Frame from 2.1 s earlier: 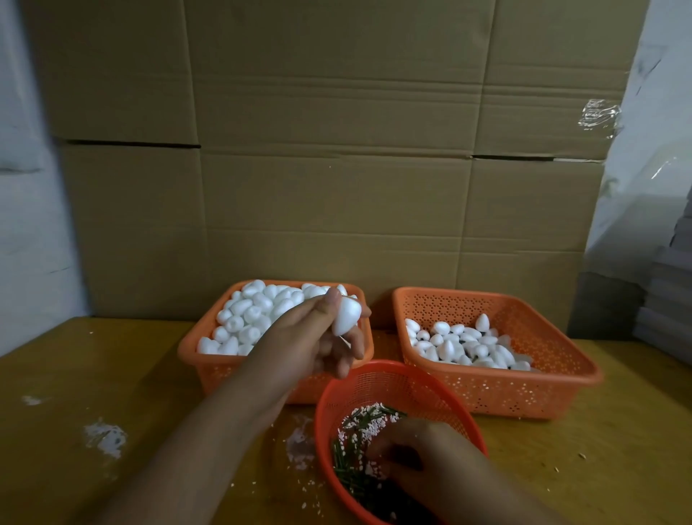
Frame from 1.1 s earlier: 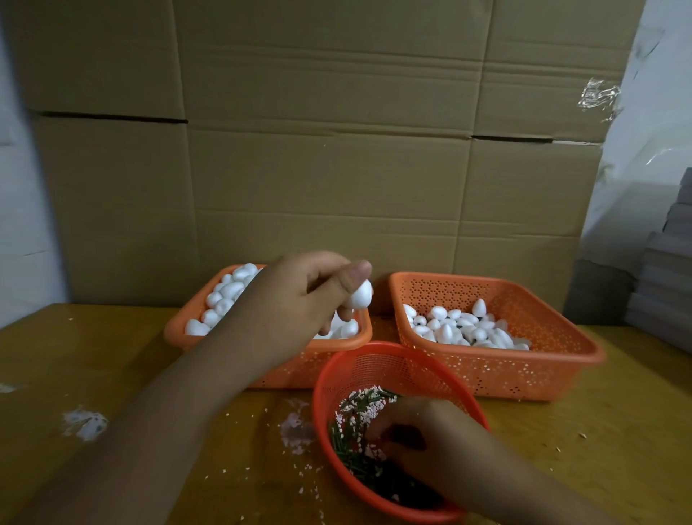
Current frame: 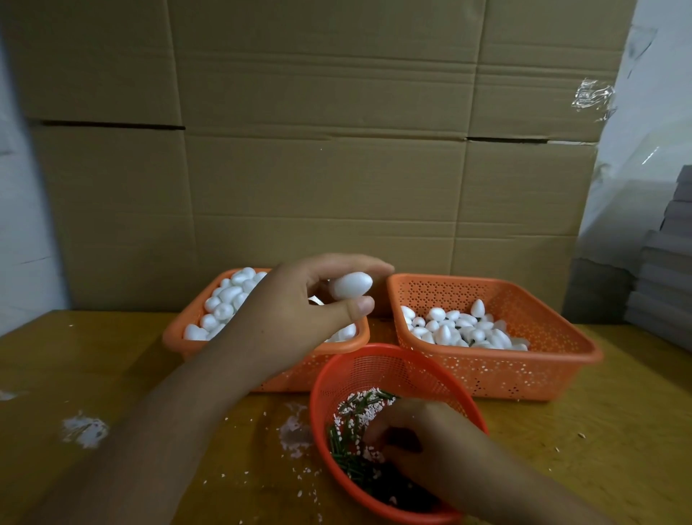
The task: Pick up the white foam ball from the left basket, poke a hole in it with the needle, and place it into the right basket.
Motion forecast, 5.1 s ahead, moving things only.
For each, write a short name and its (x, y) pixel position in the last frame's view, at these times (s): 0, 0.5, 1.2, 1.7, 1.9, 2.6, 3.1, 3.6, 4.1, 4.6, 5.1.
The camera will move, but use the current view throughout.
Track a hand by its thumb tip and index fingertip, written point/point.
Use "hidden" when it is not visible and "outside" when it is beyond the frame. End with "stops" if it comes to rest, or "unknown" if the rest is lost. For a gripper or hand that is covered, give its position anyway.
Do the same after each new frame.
white foam egg-shaped ball: (350, 286) (344, 280) (324, 295) (351, 322) (369, 326) (394, 341) (398, 344) (409, 342) (447, 334) (481, 327) (481, 327)
left hand: (371, 300)/(395, 267) (371, 288)/(364, 271) (355, 303)/(352, 301) (371, 325)/(391, 298) (388, 340)/(395, 295) (433, 366)/(411, 333) (436, 365)/(411, 341) (438, 356)/(431, 310) (312, 325)/(306, 324) (307, 321)/(289, 347) (303, 318)/(300, 326)
right hand: (385, 446)/(358, 433) (382, 423)/(363, 423) (421, 344)/(411, 343) (426, 339)/(410, 333) (437, 336)/(411, 324) (422, 336)/(407, 327) (439, 339)/(424, 345) (433, 333)/(422, 341) (476, 321)/(464, 307) (378, 476)/(358, 431) (377, 442)/(367, 432)

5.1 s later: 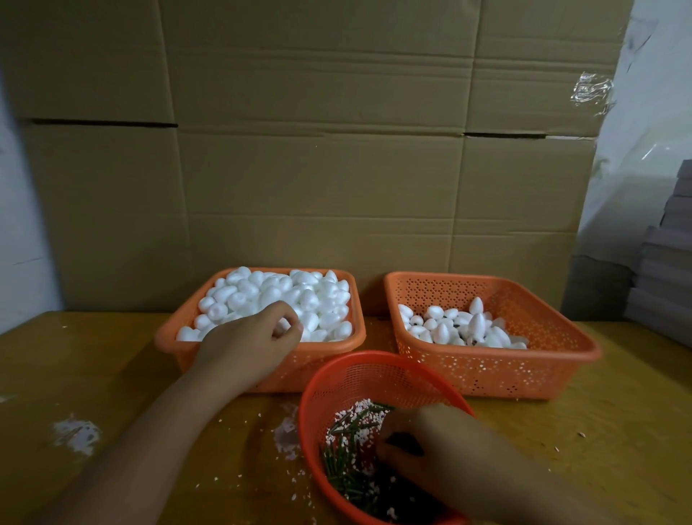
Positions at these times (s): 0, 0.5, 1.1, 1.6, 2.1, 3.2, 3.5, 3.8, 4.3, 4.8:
white foam egg-shaped ball: (283, 324) (316, 313) (401, 359) (386, 346) (380, 342) (385, 344) (390, 351) (391, 342) (383, 339) (379, 327)
left hand: (298, 318)/(295, 326) (318, 308)/(326, 299) (397, 332)/(407, 363) (392, 352)/(405, 326) (385, 326)/(393, 342) (388, 333)/(393, 341) (394, 331)/(392, 350) (391, 343)/(387, 339) (389, 352)/(386, 329) (376, 323)/(393, 329)
right hand: (373, 444)/(363, 434) (370, 448)/(359, 437) (366, 446)/(360, 435) (363, 434)/(358, 423) stops

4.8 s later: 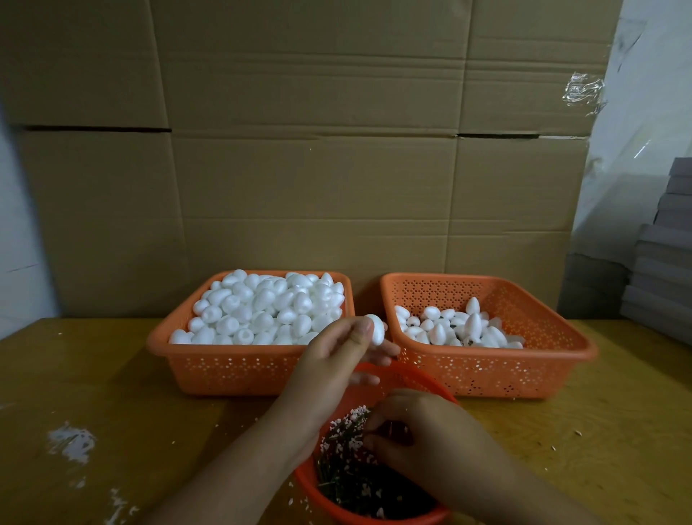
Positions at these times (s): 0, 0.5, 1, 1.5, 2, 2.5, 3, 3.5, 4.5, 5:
white foam egg-shaped ball: (374, 329) (367, 336) (378, 345) (388, 352) (391, 354) (391, 349) (394, 352) (393, 350) (409, 344) (423, 329)
left hand: (370, 325)/(388, 331) (379, 348)/(376, 326) (386, 356)/(399, 323) (395, 367)/(410, 328) (397, 370)/(414, 326) (401, 364)/(403, 335) (403, 358)/(408, 334) (407, 353)/(407, 345) (395, 359)/(406, 371) (395, 353)/(409, 341)
right hand: (359, 438)/(356, 421) (368, 416)/(371, 420) (410, 356)/(406, 358) (417, 351)/(411, 357) (421, 345)/(403, 354) (420, 351)/(410, 356) (417, 354)/(408, 366) (408, 350)/(394, 344) (398, 358)/(400, 345) (410, 346)/(417, 325)

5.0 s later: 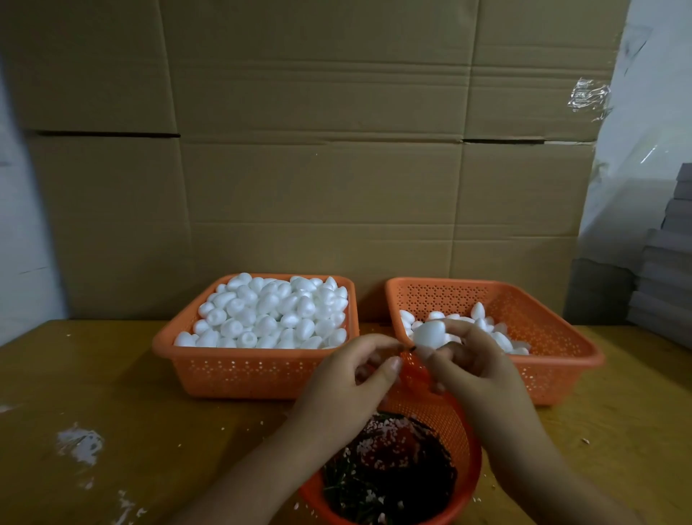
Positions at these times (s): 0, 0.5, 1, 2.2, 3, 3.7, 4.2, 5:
white foam egg-shaped ball: (429, 334) (530, 344) stops
white foam egg-shaped ball: hidden hidden hidden (288, 342) (343, 321) (384, 366) (392, 347) (396, 349)
left hand: (401, 358)/(414, 347) (322, 316)/(332, 314) (322, 338)/(311, 346) (313, 330)/(292, 341) (352, 281)/(368, 320) (386, 343)/(400, 364) (403, 361)/(405, 330) (405, 361)/(403, 318)
right hand: (416, 351)/(423, 331) (447, 342)/(442, 309) (353, 490)/(331, 437) (356, 490)/(332, 442) (358, 489)/(334, 445) (357, 472)/(323, 433) (358, 469)/(328, 428) (357, 471)/(329, 426)

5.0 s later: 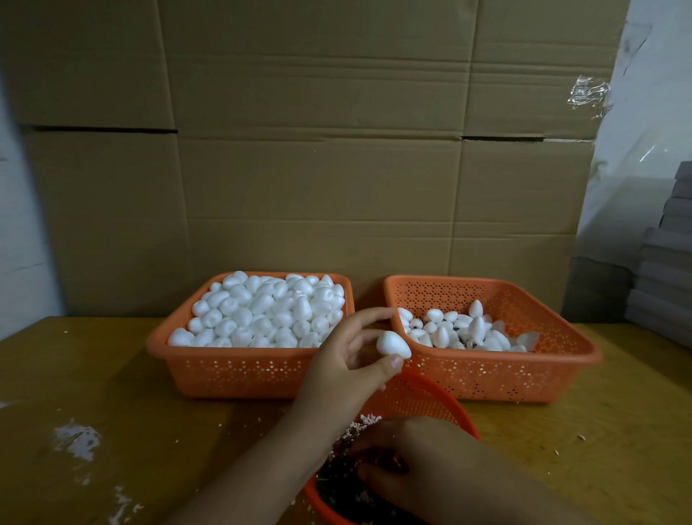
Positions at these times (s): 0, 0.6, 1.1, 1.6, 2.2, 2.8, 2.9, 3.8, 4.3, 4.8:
white foam egg-shaped ball: (394, 345) (395, 343) (385, 348) (387, 355) (391, 352) (391, 345) (389, 345) (361, 393) (346, 421) (365, 398)
left hand: (403, 357)/(400, 315) (391, 324)/(402, 343) (373, 317)/(400, 362) (407, 344)/(391, 363) (408, 365)/(402, 349) (403, 357)/(404, 335) (395, 358)/(403, 335) (403, 377)/(423, 379) (367, 387)/(374, 390) (360, 407)/(365, 398)
right hand: (354, 467)/(326, 422) (355, 466)/(325, 428) (355, 467)/(327, 427) (354, 465)/(328, 428) (355, 465)/(324, 429) (352, 464)/(324, 421) (353, 464)/(325, 423) (359, 467)/(325, 433) (359, 477)/(330, 436) (358, 470)/(333, 446)

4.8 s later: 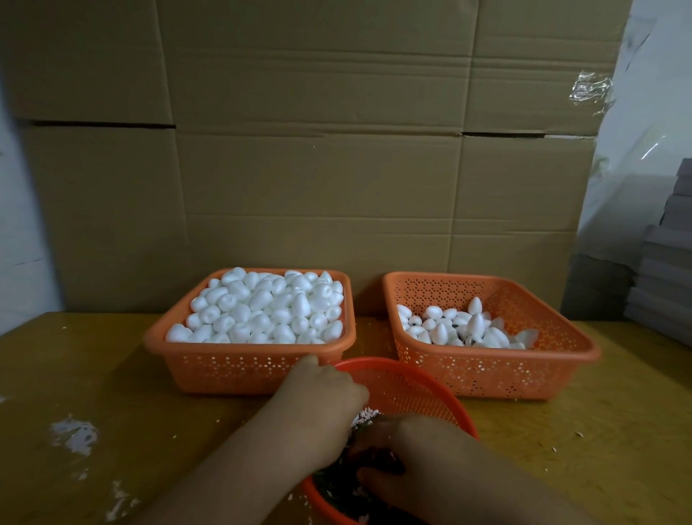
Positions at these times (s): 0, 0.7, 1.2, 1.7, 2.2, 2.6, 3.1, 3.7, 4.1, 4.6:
white foam egg-shaped ball: (362, 394) (387, 365) (365, 348) (370, 348) (374, 348) (372, 351) (378, 344) (380, 353) (384, 367) (378, 365)
left hand: (357, 403)/(362, 395) (393, 371)/(386, 355) (373, 321)/(371, 350) (368, 325)/(388, 341) (391, 354)/(377, 345) (384, 367)/(390, 351) (379, 325)/(394, 342) (383, 335)/(399, 352) (389, 346)/(392, 357) (378, 341)/(387, 350)
right hand: (355, 466)/(330, 442) (352, 459)/(333, 440) (349, 460)/(328, 426) (350, 457)/(332, 428) (348, 456)/(329, 428) (349, 458)/(326, 427) (349, 468)/(327, 434) (362, 478)/(338, 450) (355, 462)/(347, 451) (373, 392)/(378, 393)

